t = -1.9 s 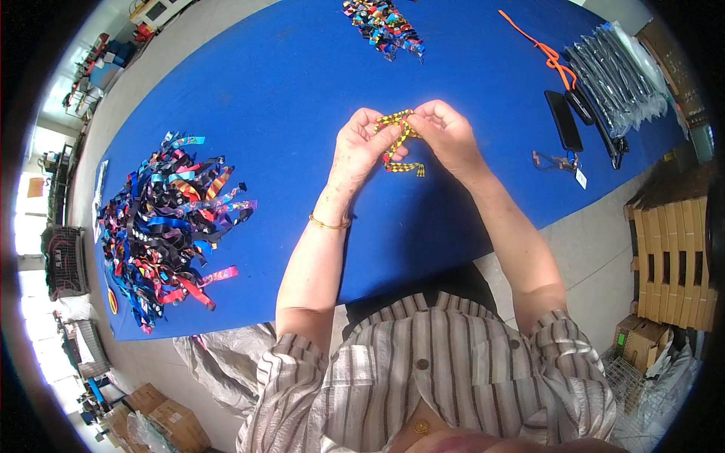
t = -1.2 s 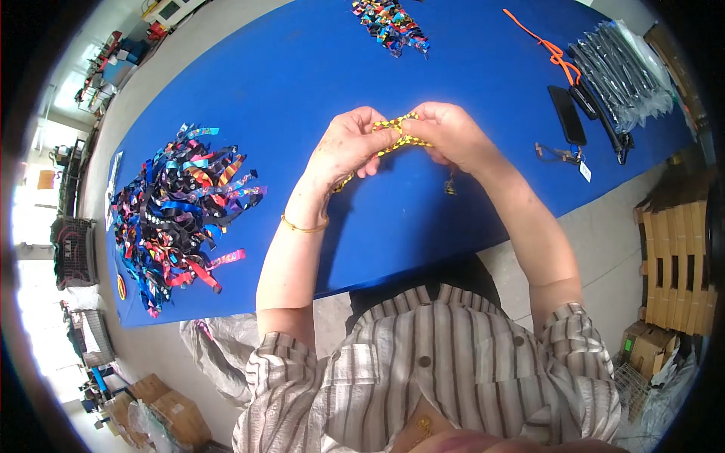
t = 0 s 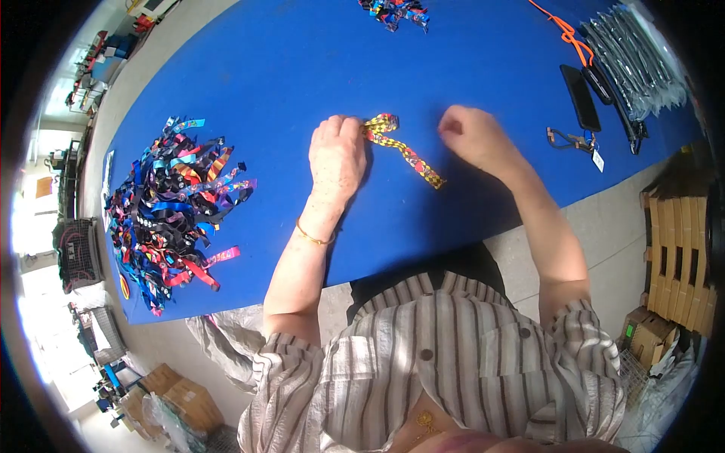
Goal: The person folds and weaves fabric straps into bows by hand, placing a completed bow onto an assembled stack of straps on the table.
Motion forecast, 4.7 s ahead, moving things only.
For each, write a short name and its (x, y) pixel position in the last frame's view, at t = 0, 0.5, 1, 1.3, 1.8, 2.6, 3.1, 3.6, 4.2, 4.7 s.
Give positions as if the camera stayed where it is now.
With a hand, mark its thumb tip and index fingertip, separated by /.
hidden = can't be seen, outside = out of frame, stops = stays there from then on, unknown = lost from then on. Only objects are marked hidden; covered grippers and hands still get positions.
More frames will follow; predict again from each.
yellow and black checkered fabric strap: (383, 136) (383, 136) (396, 127) (390, 124) (365, 105) (363, 104) (358, 108) (369, 107) (388, 114) (392, 125)
left hand: (360, 130)/(360, 122) (367, 109)/(371, 103) (379, 96)/(385, 96) (379, 95)/(385, 96) (342, 88)/(353, 92) (339, 94)/(348, 97) (335, 96)/(345, 99) (335, 96)/(347, 100) (351, 102)/(360, 105) (377, 114)/(390, 113)
right hand: (446, 131)/(447, 126) (398, 123)/(391, 125) (402, 94)/(397, 98) (388, 95)/(391, 99) (379, 112)/(376, 108) (363, 156)/(373, 149) (365, 169)/(374, 169) (402, 108)/(407, 101) (398, 94)/(393, 92) (392, 97)/(384, 96)

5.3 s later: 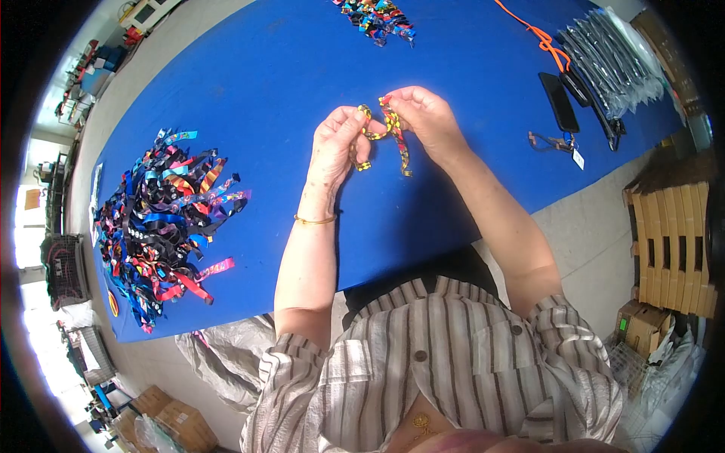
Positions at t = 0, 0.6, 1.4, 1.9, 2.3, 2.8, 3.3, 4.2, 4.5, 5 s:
left hand: (359, 111)/(367, 116) (369, 113)/(372, 113) (371, 113)/(377, 117) (370, 114)/(377, 119) (375, 117)/(375, 127) (363, 111)/(365, 106) (370, 114)/(370, 109) (370, 116)/(373, 115) (369, 115)/(371, 112) (345, 107)/(346, 111)
right hand: (393, 100)/(386, 99) (392, 103)/(386, 101) (385, 112)/(383, 104) (380, 116)/(376, 116) (385, 112)/(381, 116) (399, 100)/(396, 100) (393, 112)/(390, 112) (383, 106)/(381, 111) (382, 105)/(381, 108) (388, 108)/(384, 113)

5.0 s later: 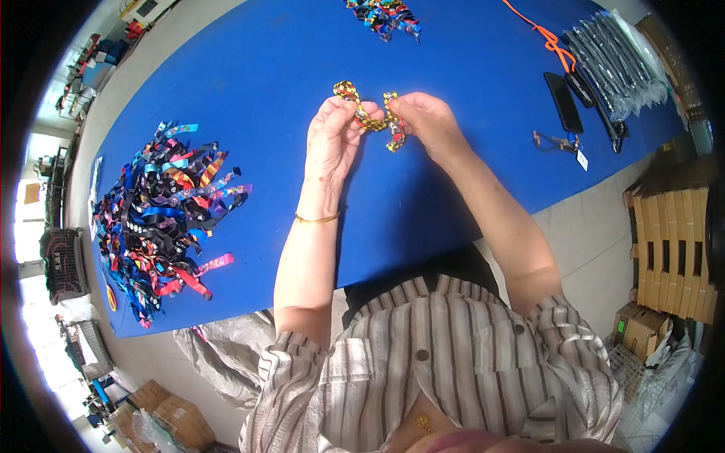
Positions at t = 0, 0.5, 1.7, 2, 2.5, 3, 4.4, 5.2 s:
yellow and black checkered fabric strap: (375, 122) (375, 127) (403, 136) (382, 124) (389, 132) (394, 133) (400, 107) (400, 119)
left hand: (350, 101)/(350, 105) (351, 103)/(347, 100) (394, 124)/(390, 122) (377, 116)/(373, 115) (387, 128)/(376, 127) (392, 137)/(383, 134) (384, 121)/(383, 115) (380, 117)/(388, 108)
right hand: (393, 103)/(389, 108) (388, 106)/(387, 109) (395, 111)/(394, 117) (392, 115)/(393, 110) (398, 133)/(400, 127) (404, 139)/(405, 126) (413, 94)/(409, 99) (412, 98)/(413, 98)

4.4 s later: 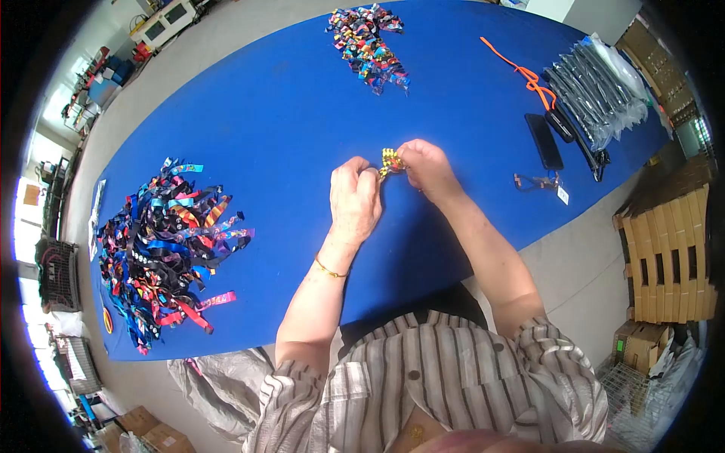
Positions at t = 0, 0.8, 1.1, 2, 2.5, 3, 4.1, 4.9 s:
yellow and black checkered fabric strap: (390, 163) (389, 175) (382, 167) (373, 171) (373, 171) (378, 181) (379, 185) (362, 164)
left hand: (376, 176)/(374, 171) (372, 173)/(379, 165) (373, 168)/(369, 150) (359, 167)/(358, 165) (362, 162)/(360, 163) (373, 171)/(363, 169) (377, 175)/(369, 171) (351, 158)/(353, 160)
right hand: (401, 150)/(397, 155) (400, 155)/(401, 156) (394, 156)/(392, 158) (391, 163)/(390, 169) (389, 159)/(388, 166) (391, 163)/(387, 166) (397, 160)/(396, 158) (372, 155)/(371, 158)

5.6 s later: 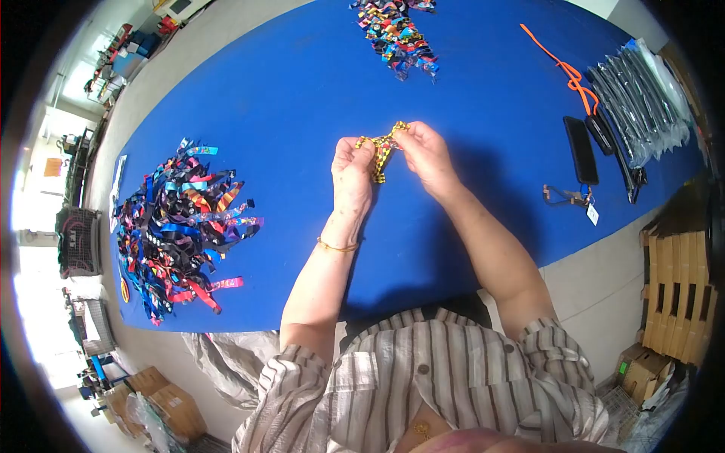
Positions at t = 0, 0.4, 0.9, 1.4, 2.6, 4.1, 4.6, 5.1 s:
yellow and black checkered fabric strap: (382, 146) (390, 139) (399, 142) (393, 145) (378, 157) (394, 159) stops
left hand: (366, 142)/(365, 143) (375, 137)/(372, 134) (385, 139)/(383, 133) (379, 143)/(387, 144) (374, 164)/(370, 177) (385, 179)/(390, 156) stops
right hand: (396, 131)/(398, 139) (408, 124)/(407, 130) (401, 131)/(399, 132) (407, 131)/(407, 125) (390, 157)/(397, 158) (407, 142)/(411, 142) (378, 144)/(387, 144) (395, 115)/(401, 125)

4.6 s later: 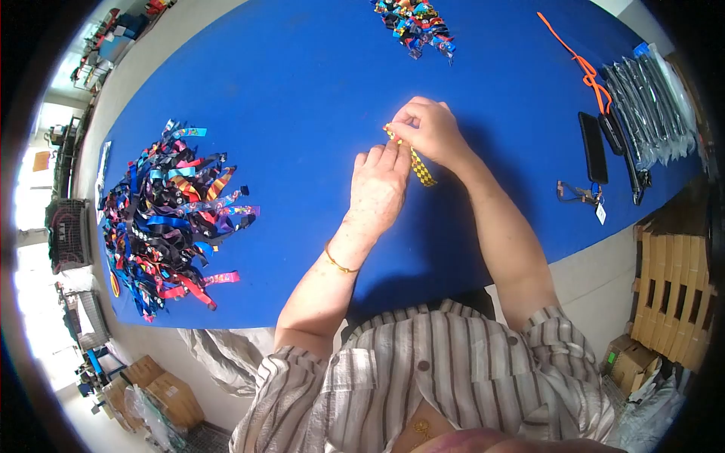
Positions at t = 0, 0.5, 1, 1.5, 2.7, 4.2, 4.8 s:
right hand: (392, 127)/(401, 128) (416, 98)/(422, 109) outside/(545, 427) (541, 433)/(550, 379) (562, 244)/(556, 207) (418, 132)/(435, 133) (423, 136)/(435, 137)

